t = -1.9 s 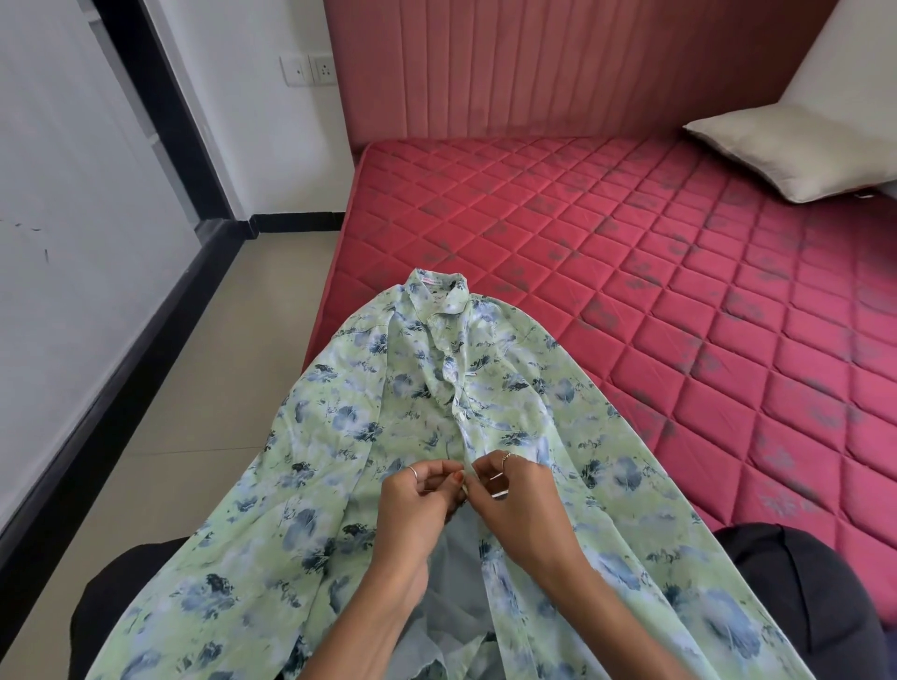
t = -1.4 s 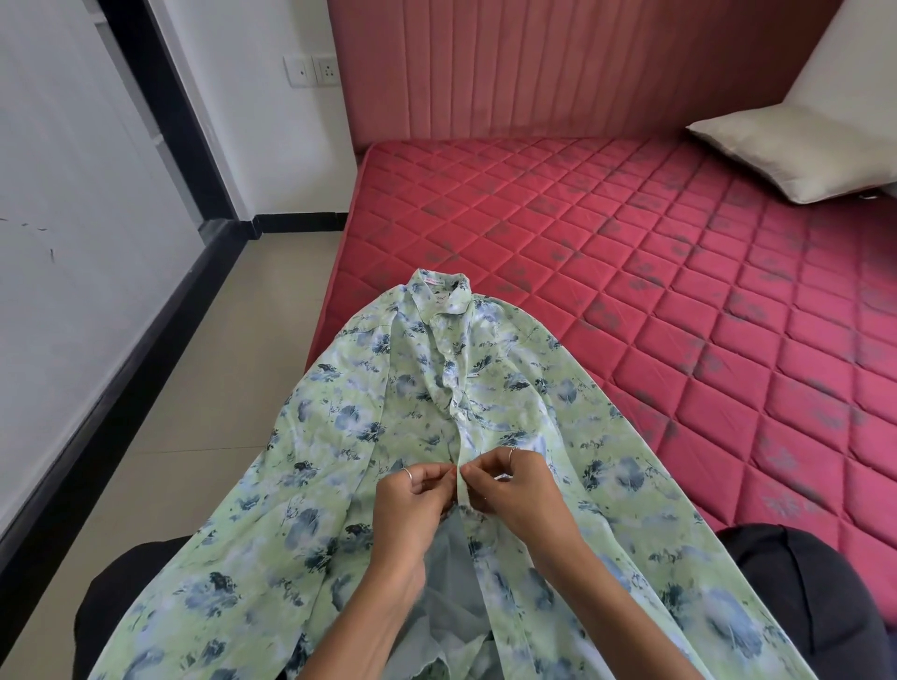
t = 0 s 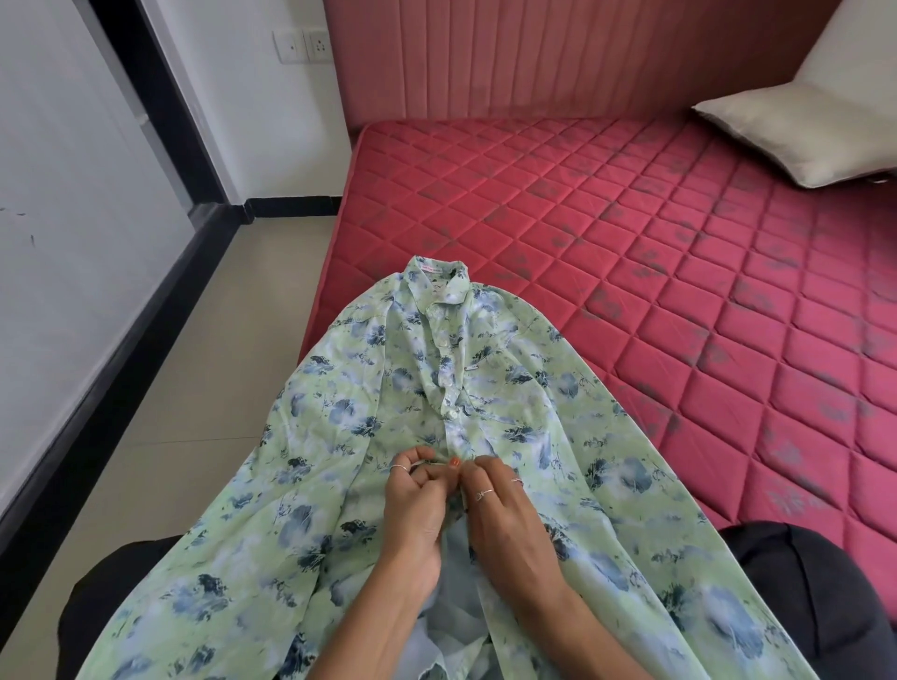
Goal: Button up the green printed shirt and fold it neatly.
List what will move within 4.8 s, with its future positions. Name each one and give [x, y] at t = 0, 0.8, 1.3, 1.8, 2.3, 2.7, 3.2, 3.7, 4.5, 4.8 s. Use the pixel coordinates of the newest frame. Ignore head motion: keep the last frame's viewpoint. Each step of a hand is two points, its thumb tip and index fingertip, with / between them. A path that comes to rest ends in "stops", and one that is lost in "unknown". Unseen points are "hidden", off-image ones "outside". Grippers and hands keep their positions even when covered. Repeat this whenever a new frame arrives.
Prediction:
green floral printed shirt: [446, 460] [446, 457] [448, 456] [449, 452] [453, 464] [454, 468] [457, 478] [463, 489] stops
left hand: [458, 473]/[439, 456] [459, 447]/[446, 453] [456, 438]/[473, 455] [455, 431]/[472, 447] [471, 437]/[474, 456] [421, 520]/[436, 524] [471, 562]/[476, 560] [467, 554]/[464, 555] [477, 556]/[480, 556] [480, 554]/[487, 561]
right hand: [469, 495]/[455, 477] [476, 450]/[475, 458] [468, 447]/[469, 456] [473, 442]/[472, 439] [467, 528]/[483, 504] [488, 546]/[484, 557] [483, 570]/[483, 583] [501, 557]/[508, 578] [479, 555]/[483, 561] [483, 558]/[478, 561]

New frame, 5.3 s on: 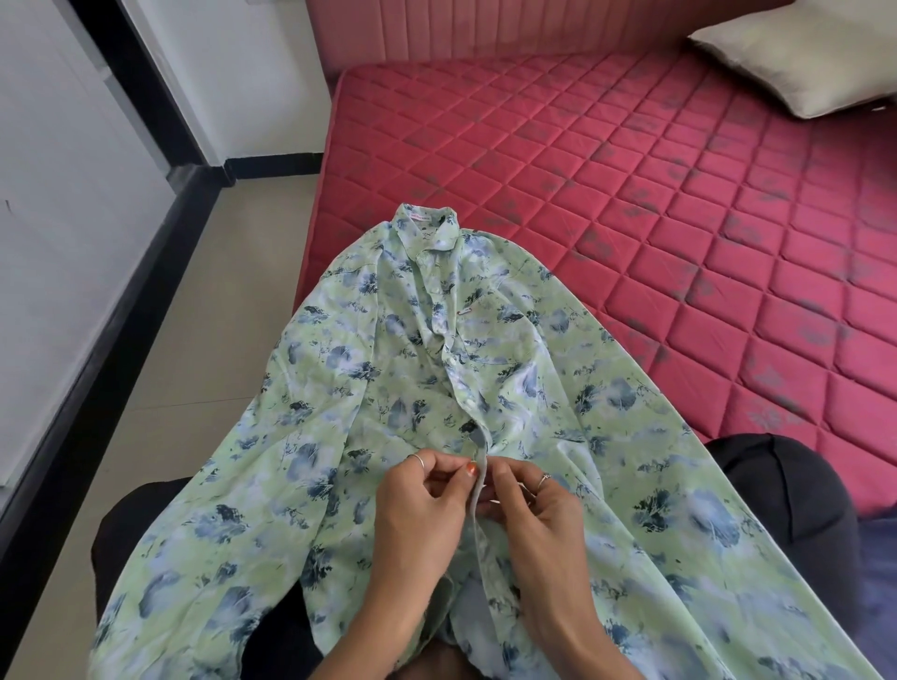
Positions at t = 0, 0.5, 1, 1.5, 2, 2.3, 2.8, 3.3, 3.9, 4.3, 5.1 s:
left hand: [469, 464]/[475, 466] [466, 455]/[488, 466] [479, 463]/[489, 466] [470, 443]/[487, 459] [483, 439]/[489, 452] [473, 431]/[491, 461] [479, 457]/[494, 455] [482, 460]/[484, 456] [477, 459]/[485, 456] [482, 454]/[481, 461] [476, 450]/[490, 456]
right hand: [494, 466]/[473, 469] [472, 461]/[474, 465] [477, 474]/[480, 466] [477, 465]/[481, 452] [487, 460]/[483, 459] [482, 459]/[486, 459] [479, 464]/[485, 463] [490, 460]/[488, 466] [487, 462]/[489, 467] [496, 452]/[487, 460] [487, 457]/[484, 457]

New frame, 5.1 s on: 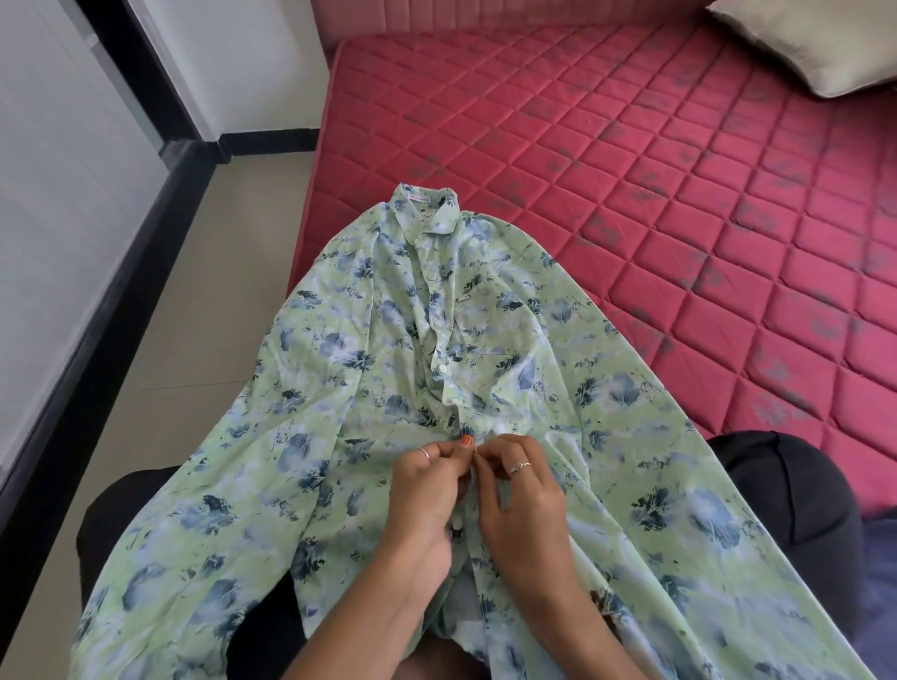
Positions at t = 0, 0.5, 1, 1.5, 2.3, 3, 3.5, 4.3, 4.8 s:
left hand: [471, 444]/[486, 451] [466, 426]/[474, 438] [474, 427]/[485, 439] [467, 416]/[480, 429] [447, 471]/[459, 468] [492, 542]/[493, 533] [456, 541]/[451, 541] [490, 524]/[490, 517] [502, 517]/[508, 509]
right hand: [482, 453]/[479, 453] [470, 431]/[468, 435] [482, 442]/[485, 435] [477, 423]/[468, 424] [508, 533]/[512, 553] [517, 545]/[513, 549] [519, 543]/[509, 540] [529, 526]/[509, 501] [488, 513]/[495, 522]

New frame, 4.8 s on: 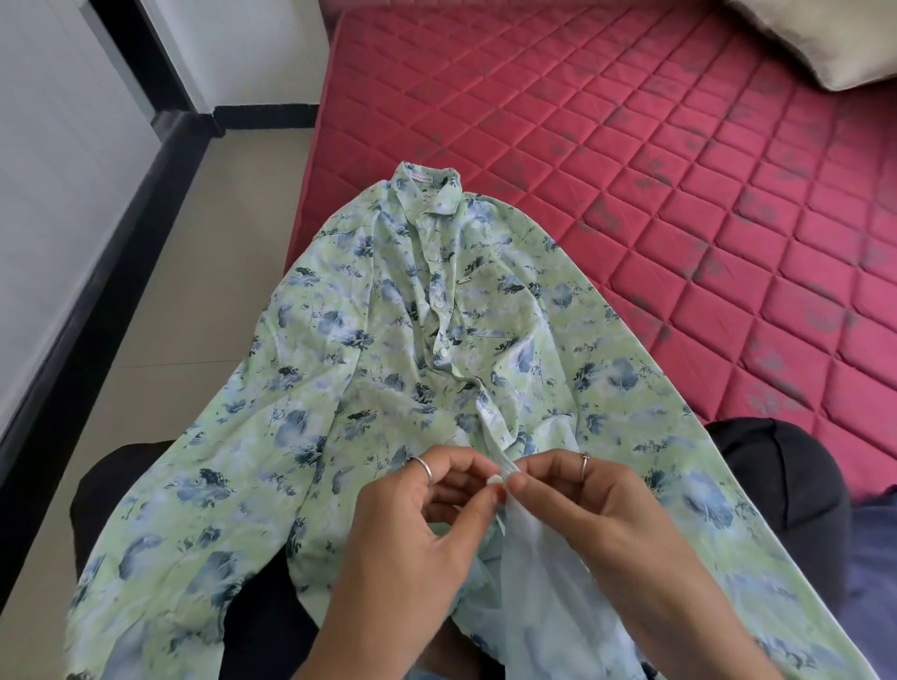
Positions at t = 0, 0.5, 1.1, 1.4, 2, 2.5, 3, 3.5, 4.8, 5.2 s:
left hand: [503, 492]/[510, 484] [510, 489]/[512, 486] [508, 501]/[521, 481] [493, 494]/[504, 486] [485, 460]/[493, 442] [489, 474]/[492, 463] [489, 445]/[472, 443] [455, 433]/[434, 431] [467, 421]/[463, 461] [463, 427]/[450, 468]
right hand: [491, 487]/[497, 497] [487, 506]/[505, 513] [502, 513]/[507, 520] [484, 484]/[501, 494] [491, 447]/[483, 483] [479, 472]/[487, 486] [469, 471]/[474, 457] [465, 464]/[467, 461] [472, 445]/[469, 455] [470, 457]/[484, 462]

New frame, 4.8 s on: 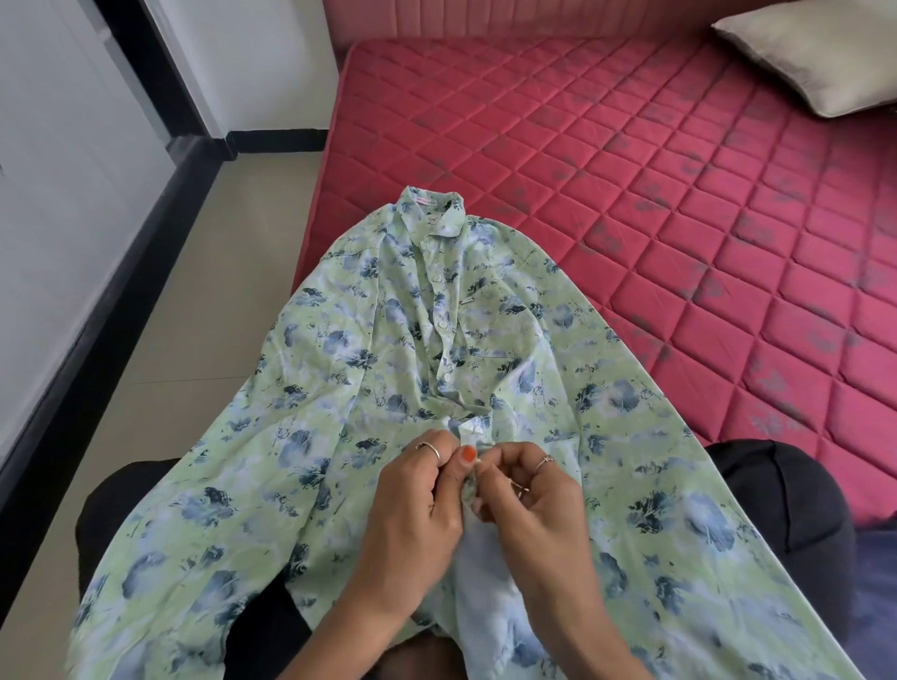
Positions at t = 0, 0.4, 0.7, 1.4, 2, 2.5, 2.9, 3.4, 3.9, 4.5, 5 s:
green floral printed shirt: [453, 400] [452, 399] [452, 399] [453, 397] [443, 398] [443, 398] [452, 389] [444, 348] outside hidden outside
left hand: [469, 442]/[465, 482] [465, 448]/[451, 488] [463, 437]/[445, 485] [470, 416]/[471, 456] [426, 458]/[426, 474] [337, 274]/[331, 287] [389, 264]/[358, 256] [275, 144]/[277, 169] unknown
right hand: [474, 466]/[471, 476] [471, 478]/[485, 483] [463, 469]/[484, 489] [477, 436]/[499, 474] [510, 432]/[526, 466] [544, 280]/[552, 294] [547, 266]/[568, 250] [599, 171]/[594, 176] unknown

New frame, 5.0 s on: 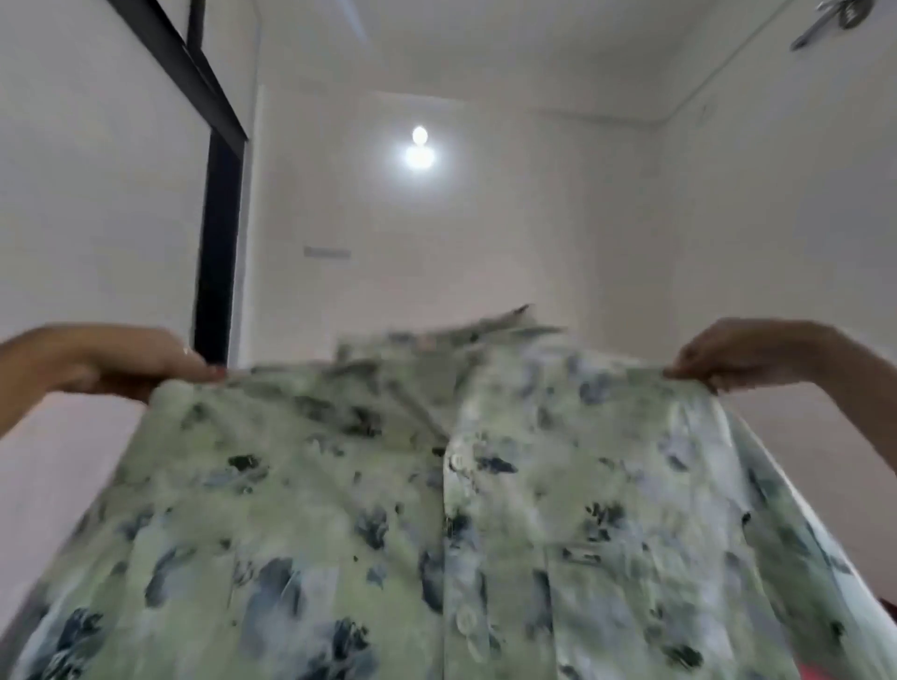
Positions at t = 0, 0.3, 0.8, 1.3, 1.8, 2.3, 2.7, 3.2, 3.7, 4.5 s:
green floral printed shirt: [448, 575] [438, 616] [430, 549] [400, 527] [434, 524] [462, 523] [566, 482] [514, 411] outside outside
left hand: [224, 376]/[201, 403] [322, 378]/[310, 376] [449, 346]/[431, 355] [381, 309]/[379, 319] [252, 337]/[249, 339] [256, 219]/[260, 260] outside/[156, 11] [222, 16]/[174, 60] [349, 508]/[331, 522] outside/[376, 660]
right hand: [672, 374]/[685, 378] [570, 371]/[585, 379] [424, 321]/[445, 316] [487, 351]/[485, 349] [608, 323]/[607, 315] [666, 281]/[665, 274] [819, 103]/[804, 89] [768, 126]/[757, 128] [624, 492]/[622, 493] outside

